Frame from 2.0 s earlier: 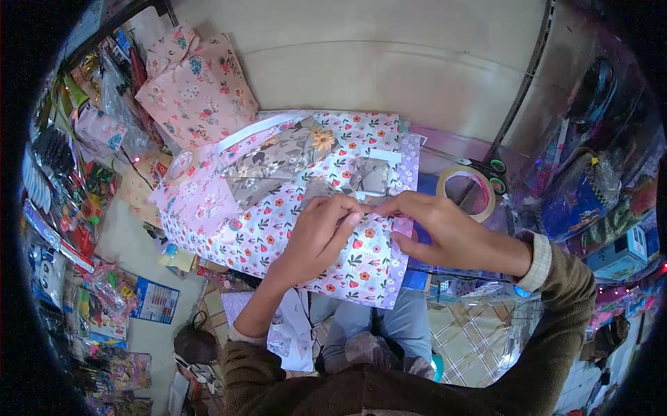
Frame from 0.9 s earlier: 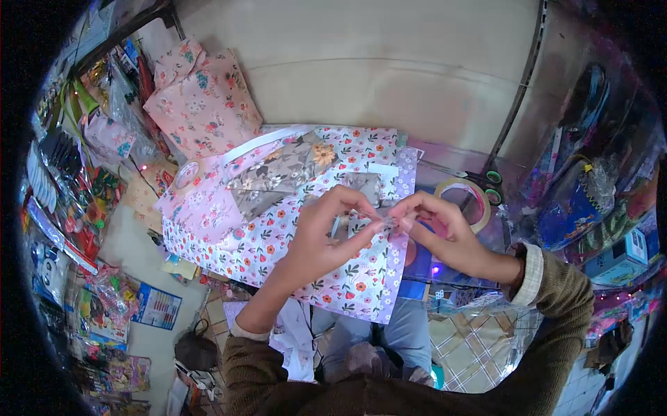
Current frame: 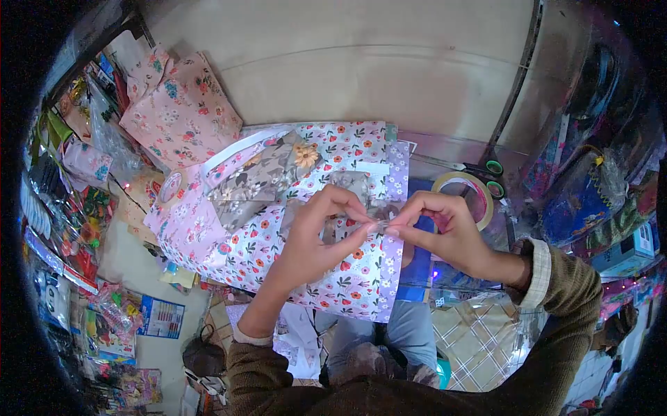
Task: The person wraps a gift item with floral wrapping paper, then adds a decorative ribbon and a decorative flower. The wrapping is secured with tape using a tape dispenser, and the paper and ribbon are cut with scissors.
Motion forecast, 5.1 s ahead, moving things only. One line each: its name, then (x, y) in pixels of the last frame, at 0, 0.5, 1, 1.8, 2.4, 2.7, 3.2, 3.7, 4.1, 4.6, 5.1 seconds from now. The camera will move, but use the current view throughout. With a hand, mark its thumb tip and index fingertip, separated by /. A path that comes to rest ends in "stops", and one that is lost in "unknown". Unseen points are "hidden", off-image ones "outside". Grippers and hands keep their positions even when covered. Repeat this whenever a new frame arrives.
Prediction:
small piece of clear tape: (380, 227) (373, 232) (378, 230) (385, 247) (384, 263) (383, 265) (391, 243) (374, 256) (375, 258) (384, 245) (387, 236)
left hand: (368, 230)/(357, 211) (356, 219)/(354, 214) (360, 227)/(365, 213) (364, 267)/(356, 209) (360, 275)/(341, 229) (362, 277)/(344, 239) (317, 202)/(304, 167) (356, 250)/(356, 210) (361, 246)/(360, 208) (367, 262)/(367, 222) (371, 267)/(383, 225)
right hand: (395, 234)/(394, 226) (392, 250)/(388, 244) (389, 251)/(387, 245) (407, 244)/(394, 243) (402, 262)/(392, 261) (401, 260)/(391, 259) (398, 254)/(397, 237) (395, 275)/(388, 257) (393, 281)/(390, 260) (399, 247)/(398, 242) (398, 226)/(396, 224)

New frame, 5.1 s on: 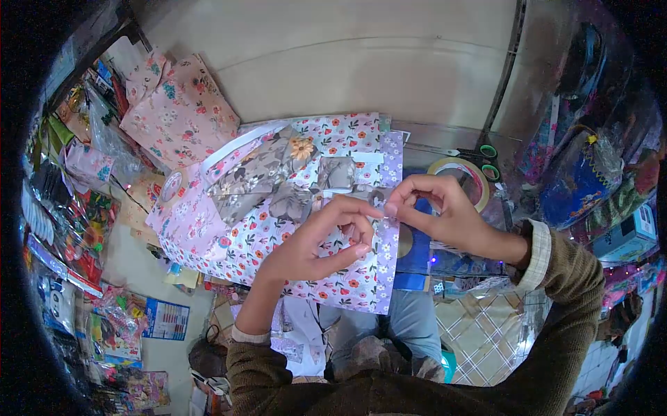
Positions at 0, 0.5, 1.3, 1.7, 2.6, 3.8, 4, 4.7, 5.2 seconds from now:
left hand: (367, 251)/(376, 208) (367, 236)/(370, 202) (366, 234)/(366, 202) (367, 233)/(369, 210) (365, 241)/(375, 211) (364, 233)/(377, 200) (367, 235)/(381, 207) (366, 229)/(369, 191) (367, 232)/(371, 192)
right hand: (392, 211)/(390, 209) (392, 205)/(388, 204) (396, 207)/(385, 200) (397, 207)/(384, 201) (395, 211)/(386, 205) (395, 205)/(388, 207) (395, 207)/(387, 215) (392, 204)/(385, 209) (385, 221)/(383, 224)

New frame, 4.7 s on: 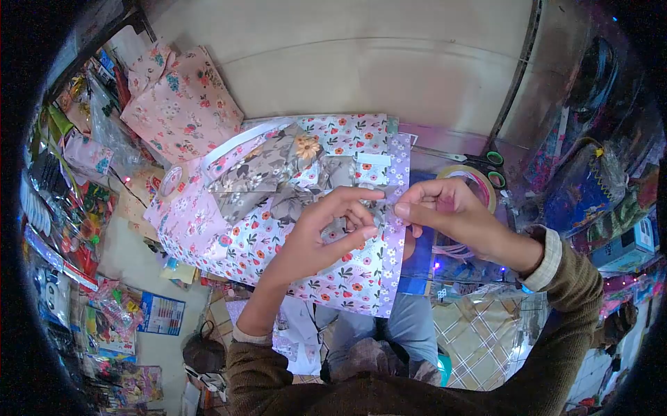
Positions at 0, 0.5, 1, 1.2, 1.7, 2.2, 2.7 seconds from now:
small piece of clear tape: (387, 216) (384, 226) (383, 228) stops
right hand: (401, 209)/(393, 213) (394, 226)/(390, 229) (392, 230)/(388, 233) (391, 232)/(388, 235) (391, 233)/(386, 233) (388, 240)/(382, 234) (390, 240)/(382, 230)

